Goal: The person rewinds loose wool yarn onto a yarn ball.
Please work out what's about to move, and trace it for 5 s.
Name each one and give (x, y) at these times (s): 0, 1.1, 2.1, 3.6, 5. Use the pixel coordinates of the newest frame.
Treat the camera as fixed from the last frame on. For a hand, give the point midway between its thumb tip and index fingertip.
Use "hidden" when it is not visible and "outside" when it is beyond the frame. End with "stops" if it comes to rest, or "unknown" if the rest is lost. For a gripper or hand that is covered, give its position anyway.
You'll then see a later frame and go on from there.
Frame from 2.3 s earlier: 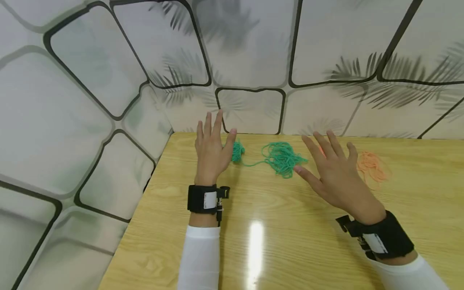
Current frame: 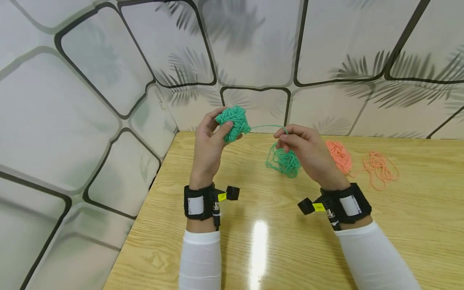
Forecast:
green yarn ball: (233, 123) (261, 151) (259, 121) (266, 134) (254, 129)
loose green yarn: (284, 160) (292, 158) (288, 166) (290, 164) (295, 183)
left hand: (229, 115) (261, 145) (261, 121) (269, 130) (256, 126)
right hand: (278, 136) (300, 132) (272, 152) (283, 145) (281, 149)

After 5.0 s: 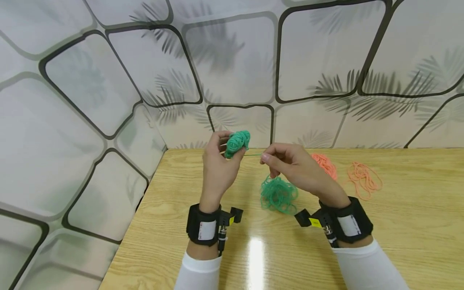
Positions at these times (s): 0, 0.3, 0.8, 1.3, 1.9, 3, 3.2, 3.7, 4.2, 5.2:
green yarn ball: (238, 143) (254, 161) (251, 151) (240, 141) (264, 156) (271, 180) (259, 150) (251, 160) (244, 134) (251, 141)
loose green yarn: (278, 194) (278, 194) (278, 194) (276, 198) (278, 199) (279, 207) (278, 198) (278, 197) (277, 196) (279, 200)
left hand: (240, 141) (257, 157) (251, 148) (243, 139) (259, 152) (264, 173) (251, 149) (248, 155) (237, 135) (241, 140)
right hand: (264, 161) (271, 154) (270, 155) (261, 167) (271, 152) (269, 161) (266, 159) stops

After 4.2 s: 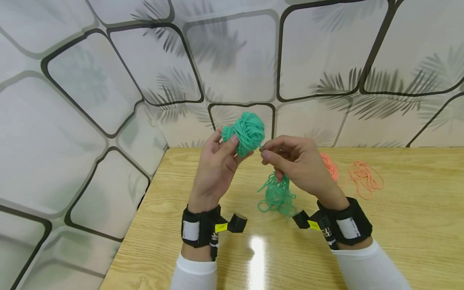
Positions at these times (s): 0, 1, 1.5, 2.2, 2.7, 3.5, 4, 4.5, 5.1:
green yarn ball: (245, 133) (252, 140) (244, 134) (222, 135) (256, 186) (223, 129) (180, 126) (261, 208) (208, 122)
loose green yarn: (278, 195) (280, 199) (279, 195) (278, 195) (285, 194) (284, 186) (295, 183) (297, 177) (290, 186)
left hand: (238, 134) (242, 139) (234, 132) (220, 132) (254, 172) (215, 128) (177, 127) (265, 194) (201, 123)
right hand: (265, 155) (266, 158) (262, 158) (260, 160) (273, 159) (282, 145) (305, 127) (302, 132) (281, 152)

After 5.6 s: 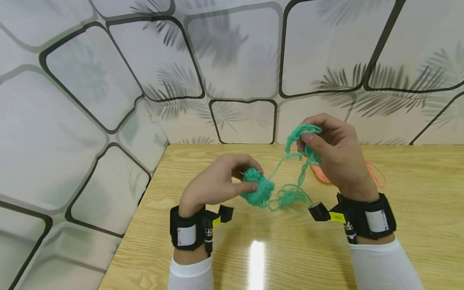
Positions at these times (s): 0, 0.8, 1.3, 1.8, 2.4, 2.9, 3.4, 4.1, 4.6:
green yarn ball: (257, 188) (215, 122) (237, 125) (281, 187) (263, 171) (235, 125) (266, 166) (269, 170) (257, 162)
loose green yarn: (298, 176) (293, 188) (287, 198) (306, 203) (291, 196) (288, 201) stops
left hand: (261, 178) (206, 122) (228, 125) (270, 167) (264, 160) (226, 126) (256, 154) (259, 160) (254, 152)
right hand: (301, 135) (279, 149) (261, 155) (276, 148) (273, 149) (267, 159) (277, 147) (276, 149) (272, 152)

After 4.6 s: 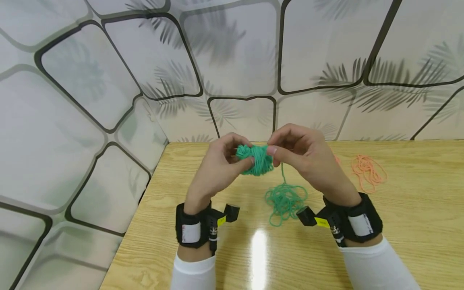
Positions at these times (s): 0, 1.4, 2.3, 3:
green yarn ball: (255, 160) (258, 147) hidden (251, 144)
right hand: (270, 149) (269, 153) (268, 152) (266, 158)

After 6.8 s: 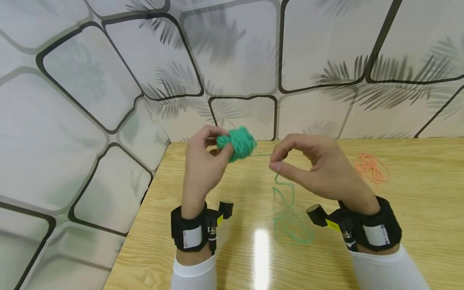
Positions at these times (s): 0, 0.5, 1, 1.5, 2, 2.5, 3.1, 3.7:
green yarn ball: (238, 143) (231, 143) (238, 144) (250, 151) (259, 164) (256, 155) (260, 161) (246, 160)
loose green yarn: (291, 219) (283, 215) (267, 181) (295, 186) (289, 182) hidden hidden hidden
left hand: (236, 143) (232, 141) (240, 142) (247, 145) (254, 155) (249, 150) (252, 155) (237, 153)
right hand: (275, 163) (271, 169) (272, 164) (274, 155) (276, 156) (276, 158) (288, 146) (337, 139)

